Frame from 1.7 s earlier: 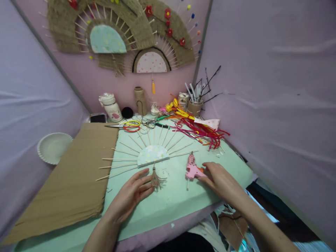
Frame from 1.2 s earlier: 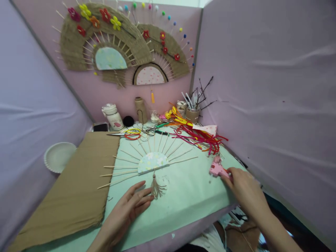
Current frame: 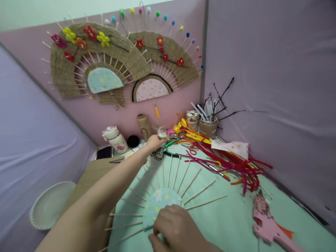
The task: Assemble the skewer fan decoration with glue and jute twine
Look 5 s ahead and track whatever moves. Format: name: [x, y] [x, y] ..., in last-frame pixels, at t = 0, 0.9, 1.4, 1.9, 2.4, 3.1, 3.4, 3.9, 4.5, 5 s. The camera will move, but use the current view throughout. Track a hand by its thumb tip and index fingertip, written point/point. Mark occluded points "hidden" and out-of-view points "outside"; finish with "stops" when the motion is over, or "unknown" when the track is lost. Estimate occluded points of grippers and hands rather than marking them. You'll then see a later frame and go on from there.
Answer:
small ball of jute twine: [160, 137] [149, 118] [146, 138] [122, 119] [41, 119] [110, 211] outside outside outside outside
left hand: [167, 139]/[163, 141] [151, 123]/[147, 117] [143, 138]/[147, 135] [117, 118]/[126, 121] [32, 119]/[34, 116] [107, 192]/[108, 203] [120, 218]/[121, 197] [128, 239]/[135, 224] [157, 234]/[160, 240] [152, 236]/[155, 240]
right hand: [151, 233]/[157, 236] [147, 235]/[158, 239] [159, 212]/[159, 223] [128, 167]/[128, 158] [169, 131]/[169, 134] [161, 136]/[165, 146] [132, 169]/[138, 179] [141, 185]/[146, 177] [154, 232]/[159, 238] [157, 232]/[158, 232]

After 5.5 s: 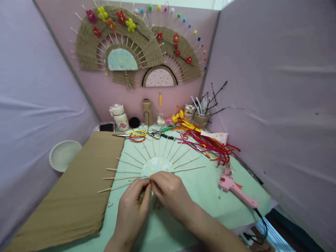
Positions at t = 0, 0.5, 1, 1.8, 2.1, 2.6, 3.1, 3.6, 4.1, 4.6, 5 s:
small ball of jute twine: [142, 195] [136, 205] [133, 197] [133, 199] [132, 199] [126, 209] [122, 218] [124, 212] [130, 208] [131, 211] [133, 215]
scissors with red and yellow handles: [130, 136] [130, 136] [130, 136] [130, 136] [130, 136] [130, 136] [138, 138] [149, 141] [159, 201] [155, 203] [155, 204]
left hand: [152, 186]/[154, 186] [150, 190]/[150, 197] [143, 185]/[147, 187] [145, 186]/[148, 190] [144, 185]/[146, 182] [124, 186]/[131, 186] [123, 190]/[135, 194] [126, 187]/[131, 194] [129, 187]/[132, 186] [131, 190]/[135, 188] [133, 190]/[137, 198]
right hand: [154, 180]/[149, 186] [158, 179]/[152, 183] [146, 183]/[143, 184] [150, 181]/[151, 185] [148, 179]/[150, 185] [136, 139]/[138, 139] unknown

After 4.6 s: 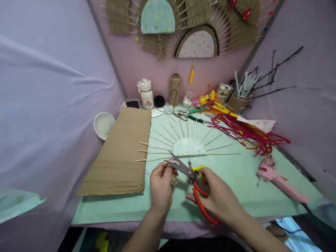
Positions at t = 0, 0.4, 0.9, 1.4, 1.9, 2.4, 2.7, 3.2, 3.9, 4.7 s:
small ball of jute twine: [174, 180] [175, 183] [174, 189] [170, 193] [176, 194] [178, 197] [176, 198] [175, 197] [160, 197] [169, 202]
scissors with red and yellow handles: [193, 176] [194, 178] [201, 178] [201, 181] [198, 179] [199, 181] [199, 182] [198, 182] [193, 160] [179, 161]
left hand: [173, 162]/[175, 161] [173, 163]/[176, 170] [176, 164]/[176, 180] [177, 164]/[180, 173] [178, 168]/[180, 173] [180, 170]/[181, 180] [180, 172]/[180, 178] [181, 169]/[179, 177] [167, 169]/[164, 177] [177, 176]/[174, 183]
right hand: [188, 192]/[195, 178] [190, 191]/[199, 184] [199, 192]/[211, 189] [201, 191]/[210, 196] [201, 205]/[210, 188] [199, 198]/[209, 191] [202, 196]/[208, 192] [195, 193]/[205, 194] [193, 157]/[198, 172] [176, 170]/[178, 165]

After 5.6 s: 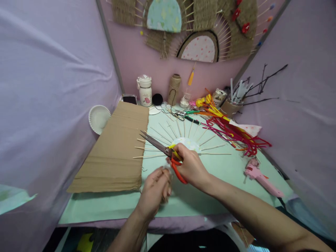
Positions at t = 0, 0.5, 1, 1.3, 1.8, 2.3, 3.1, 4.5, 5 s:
small ball of jute twine: [164, 197] [170, 194] [185, 201] [184, 198] hidden hidden [174, 193] [181, 195] [184, 196]
scissors with red and yellow handles: [170, 153] [196, 147] [223, 178] [209, 182] [206, 183] [211, 185] [202, 178] [199, 179] [198, 179]
left hand: [174, 176]/[170, 187] [174, 164]/[177, 168] [189, 169]/[191, 176] [186, 169]/[187, 175] [192, 175]/[192, 186] [193, 177]/[192, 186] [178, 166]/[179, 175] [186, 168]/[186, 170] [188, 170]/[188, 173]
right hand: [173, 158]/[177, 155] [190, 159]/[197, 157] [234, 206]/[229, 186] [218, 207]/[215, 188] [216, 205]/[214, 191] [215, 201]/[220, 197] [197, 193]/[208, 189] [197, 197]/[206, 188] [198, 198]/[206, 189]

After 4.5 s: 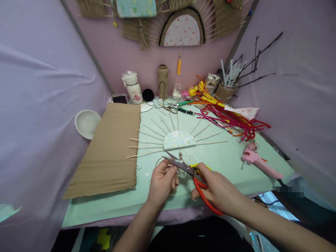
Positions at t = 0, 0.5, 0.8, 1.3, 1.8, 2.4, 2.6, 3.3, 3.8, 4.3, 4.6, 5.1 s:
small ball of jute twine: [173, 190] [175, 191] [178, 194] [173, 193] [170, 192] [173, 186] [177, 185] [178, 185] [178, 187] [179, 183] stops
scissors with red and yellow handles: [192, 172] [191, 171] [195, 160] [158, 98] [142, 106] stops
left hand: [176, 163]/[178, 164] [178, 164]/[180, 167] [182, 165]/[181, 170] [177, 164]/[176, 171] [170, 164]/[173, 173] [172, 162]/[175, 167] [179, 162]/[179, 169] [181, 160]/[180, 164] [180, 162]/[181, 166] [179, 160]/[182, 164] [180, 160]/[183, 166] [181, 161]/[181, 168]
right hand: [191, 189]/[199, 180] [191, 190]/[199, 180] [194, 175]/[204, 171] [164, 104]/[164, 100] [143, 109]/[144, 105] [173, 154]/[172, 157] [179, 162]/[178, 164] [181, 154]/[180, 159] [189, 145]/[190, 150] [180, 154]/[178, 159] [181, 153]/[181, 156] [183, 154]/[186, 161]

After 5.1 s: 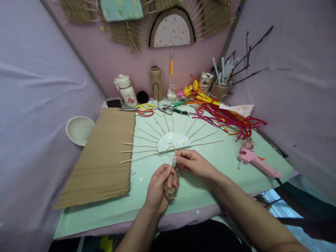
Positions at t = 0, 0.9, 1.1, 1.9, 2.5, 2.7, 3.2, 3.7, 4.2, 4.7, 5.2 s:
small ball of jute twine: [170, 189] [171, 191] [174, 191] [178, 192] [177, 191] [177, 191] [177, 191] [176, 193] [176, 195] [174, 193] [183, 201]
left hand: [172, 165]/[173, 172] [174, 167]/[175, 171] [177, 168]/[178, 169] [178, 173]/[181, 182] [174, 171]/[180, 163] [175, 172]/[182, 175] [176, 172]/[179, 184] [178, 175]/[184, 182] [174, 174]/[182, 184] [173, 170]/[172, 183] [185, 176]/[187, 182]

